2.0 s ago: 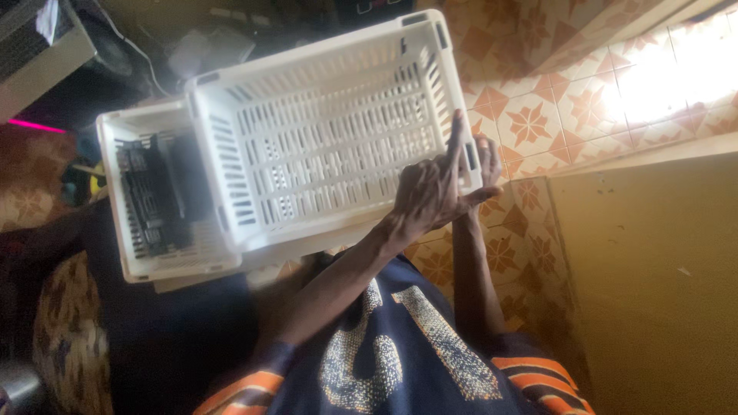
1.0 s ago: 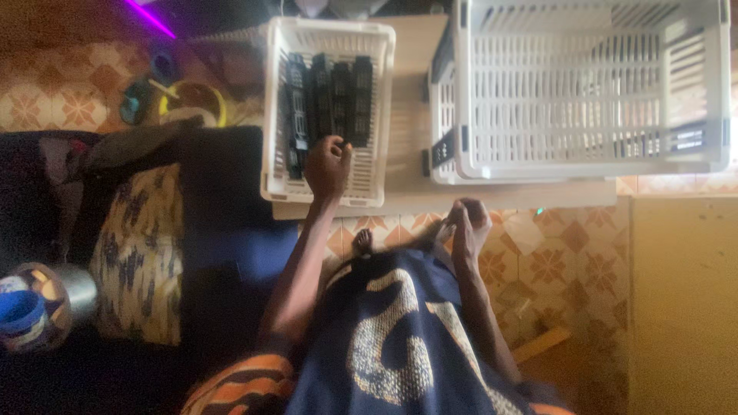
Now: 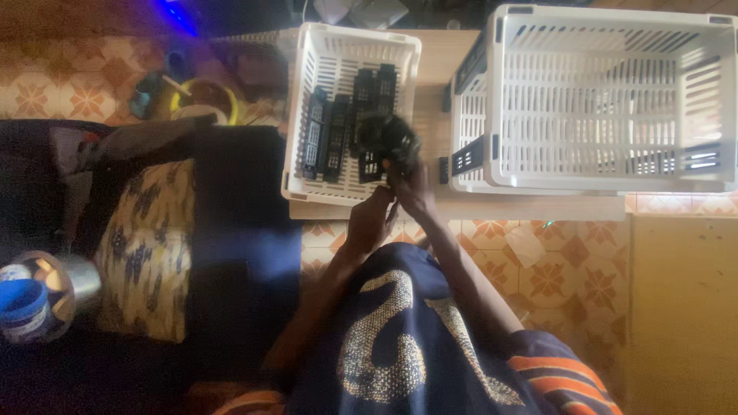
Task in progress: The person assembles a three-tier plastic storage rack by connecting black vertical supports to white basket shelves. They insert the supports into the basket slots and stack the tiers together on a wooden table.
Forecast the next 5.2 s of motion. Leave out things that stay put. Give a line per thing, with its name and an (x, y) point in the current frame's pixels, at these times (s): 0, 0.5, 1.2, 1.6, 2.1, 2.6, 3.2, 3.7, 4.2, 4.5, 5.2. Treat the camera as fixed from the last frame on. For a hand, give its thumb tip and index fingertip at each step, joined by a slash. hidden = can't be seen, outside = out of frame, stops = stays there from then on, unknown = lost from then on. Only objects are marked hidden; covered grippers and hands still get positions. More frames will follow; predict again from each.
black two-panel corner support: (384, 144) (406, 150) outside outside outside outside outside outside outside stops
left hand: (398, 205)/(393, 196) (372, 186)/(371, 193) (470, 72)/(475, 53) (501, 6)/outside (493, 14)/(483, 4) (492, 19)/(475, 23) (498, 35)/(481, 44) (470, 54)/(445, 43) (337, 148)/(324, 129) (307, 143)/(298, 125) (326, 166)/(307, 157)
right hand: (387, 163)/(391, 150) (399, 161)/(395, 155) (526, 25)/outside outside outside outside (488, 9)/outside (471, 12)/outside (492, 122)/(526, 79) (427, 172)/(428, 159) (374, 199)/(371, 190)

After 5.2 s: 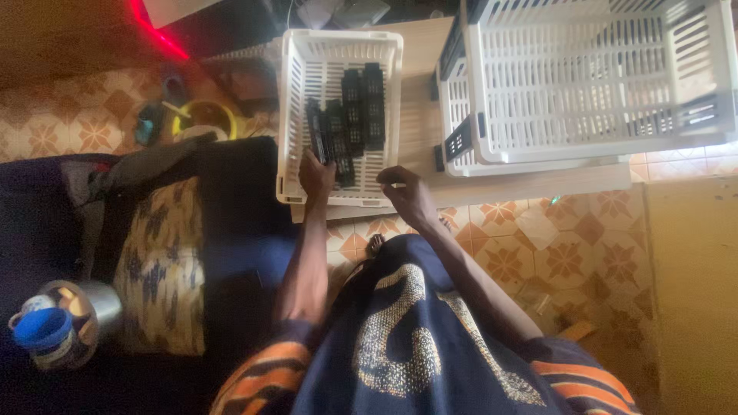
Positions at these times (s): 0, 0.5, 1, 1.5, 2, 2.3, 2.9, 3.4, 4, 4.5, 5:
black two-panel corner support: (330, 141) (385, 162) (391, 158) (501, 136) outside outside outside outside outside outside outside
left hand: (333, 161)/(314, 154) (366, 176)/(374, 161) (371, 179)/(380, 162) (466, 158)/(469, 145) (650, 50)/(651, 38) outside outside outside outside outside outside
right hand: (383, 186)/(379, 178) (404, 171)/(401, 162) (407, 184)/(410, 167) (473, 168)/(482, 148) outside outside outside outside outside outside outside

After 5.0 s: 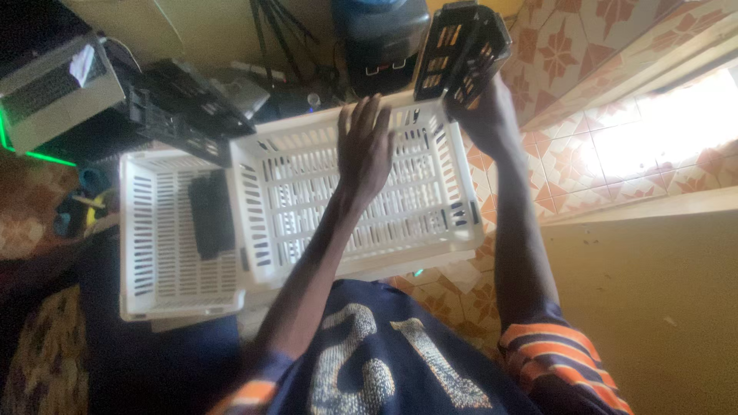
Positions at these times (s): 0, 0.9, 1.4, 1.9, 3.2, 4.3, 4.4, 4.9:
black two-panel corner support: (461, 55) hidden hidden hidden (306, 166) stops
black slotted support bar: (203, 217) (203, 217) (203, 217) (197, 233) (273, 268) (222, 258) (226, 245) (197, 282)
left hand: (394, 128)/(385, 105) (207, 306)/(213, 304) (210, 264)/(187, 257) (208, 270)/(207, 264) (209, 312)/(219, 295) (247, 281)/(228, 255) (246, 284)/(227, 258) (248, 288)/(216, 251)
right hand: (450, 99)/(461, 74) (222, 313)/(220, 303) (224, 308)/(218, 309) (232, 314)/(222, 306) (246, 288)/(252, 254) (212, 269)/(211, 258) (221, 258)/(216, 252) (205, 289)/(201, 268)

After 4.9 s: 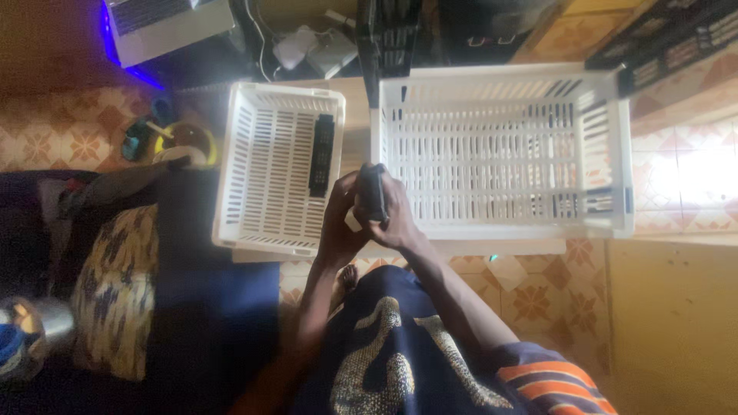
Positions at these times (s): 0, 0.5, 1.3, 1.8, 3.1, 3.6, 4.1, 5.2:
black slotted support bar: (371, 194) (370, 191) (384, 173) stops
black slotted support bar: (322, 156) (322, 156) (322, 156) (322, 169) (345, 266) (449, 267) outside (655, 170)
left hand: (391, 217)/(371, 173) (338, 194)/(337, 177) (333, 191)/(319, 188) (319, 192)/(299, 178) (336, 299)/(362, 295) (390, 263)/(417, 288) (537, 261)/(542, 253) (721, 166)/(720, 116)
right hand: (359, 207)/(355, 186) (355, 196)/(359, 188) (357, 203)/(396, 168) (391, 234)/(399, 230) (341, 290)/(355, 242) (437, 280)/(446, 260) outside (653, 178)/(637, 151)

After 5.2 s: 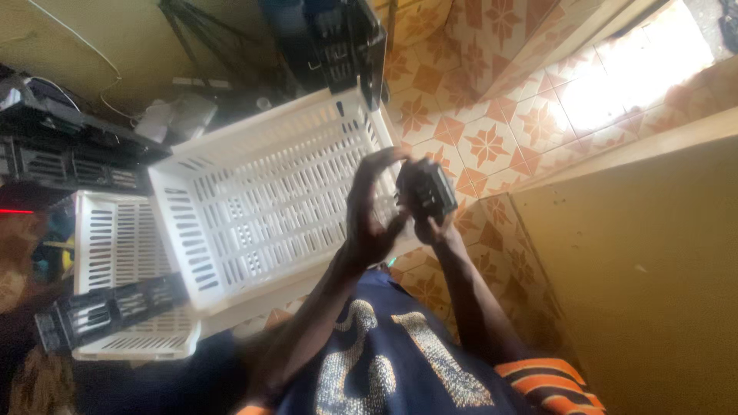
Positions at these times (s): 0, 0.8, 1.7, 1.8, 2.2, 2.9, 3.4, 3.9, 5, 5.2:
white slotted plastic basket: (133, 277) (133, 277) (127, 297) (126, 295) (142, 293) (150, 407) (276, 357) (373, 344) (291, 157) (299, 149)
black slotted support bar: (427, 190) (435, 176) (423, 206) (423, 206) (423, 206) (423, 206) (423, 206) (423, 206) hidden hidden
left hand: (415, 206)/(400, 159) (451, 209)/(420, 139) (190, 338)/(217, 347) (189, 343)/(218, 350) (177, 358)/(185, 355) outside (227, 409)/(209, 391) (281, 404)/(267, 389) (37, 316)/(11, 289) outside/(52, 232)
right hand: (417, 205)/(407, 178) (414, 179)/(409, 171) (324, 317)/(347, 309) (304, 335)/(320, 327) (235, 367)/(238, 369) outside/(162, 381) (367, 333)/(381, 311) (444, 333)/(458, 303) (492, 66)/(491, 66) (479, 56)/(478, 61)

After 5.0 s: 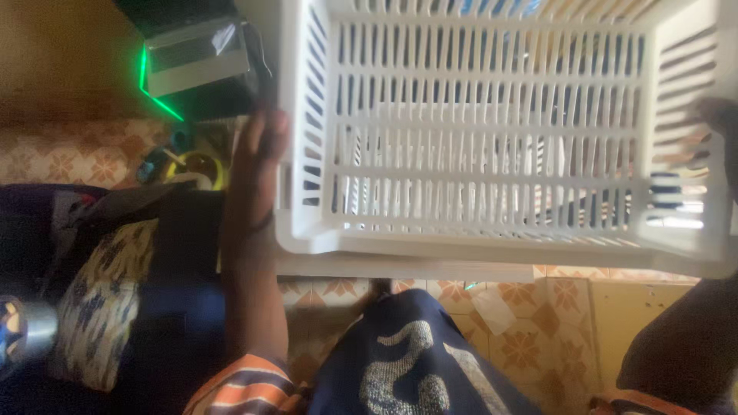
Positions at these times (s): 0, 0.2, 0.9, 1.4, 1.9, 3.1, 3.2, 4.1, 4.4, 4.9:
white slotted plastic basket: (496, 133) (497, 131) (473, 152) (449, 150) (452, 145) (474, 162) stops
left hand: (284, 155)/(277, 127) (296, 115)/(309, 102) (283, 88)/(288, 74) (297, 45)/(337, 84) (313, 30)/(357, 51) (605, 274)/(588, 227) (681, 302)/(659, 222) (675, 255)/(639, 182) (579, 305)/(559, 264) (364, 283)/(334, 262)
right hand: (687, 139)/(679, 140) (670, 127)/(662, 132) (530, 98)/(537, 50) (353, 47)/(344, 29) (367, 56)/(363, 34) (673, 99)/(683, 63) (675, 121)/(691, 81) (560, 125)/(622, 61) (564, 178)/(573, 150) (510, 261)/(512, 250)

